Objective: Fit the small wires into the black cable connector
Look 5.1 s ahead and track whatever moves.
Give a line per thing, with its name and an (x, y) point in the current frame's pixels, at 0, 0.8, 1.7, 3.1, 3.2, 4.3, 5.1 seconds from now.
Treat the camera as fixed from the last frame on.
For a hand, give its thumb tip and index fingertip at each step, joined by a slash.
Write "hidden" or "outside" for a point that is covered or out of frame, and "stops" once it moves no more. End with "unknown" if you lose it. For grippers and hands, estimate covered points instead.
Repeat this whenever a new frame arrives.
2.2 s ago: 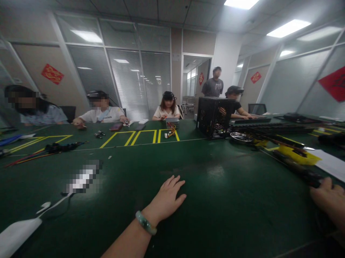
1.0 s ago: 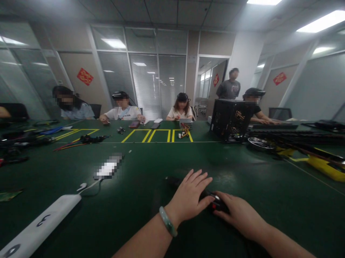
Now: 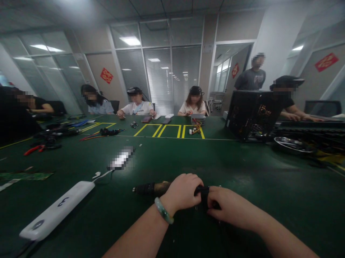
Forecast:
left hand: (201, 194)/(202, 188) (202, 188)/(199, 182) (198, 191)/(197, 184) (200, 196)/(199, 193) (200, 194)/(199, 192) (200, 203)/(201, 194) (200, 190)/(200, 188)
right hand: (211, 212)/(212, 211) (206, 185)/(206, 188) (207, 190)/(210, 192) (209, 201)/(210, 202) (208, 200)/(209, 200) (213, 200)/(211, 199) (209, 194)/(208, 193)

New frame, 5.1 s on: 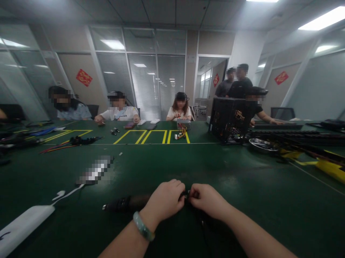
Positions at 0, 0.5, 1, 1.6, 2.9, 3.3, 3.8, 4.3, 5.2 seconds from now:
black and brown corded electric screwdriver: (149, 201) (152, 196) stops
right hand: (192, 200)/(191, 200) (191, 198)/(192, 200) (190, 195)/(191, 198) (188, 200)/(187, 202) (189, 202)/(189, 205) stops

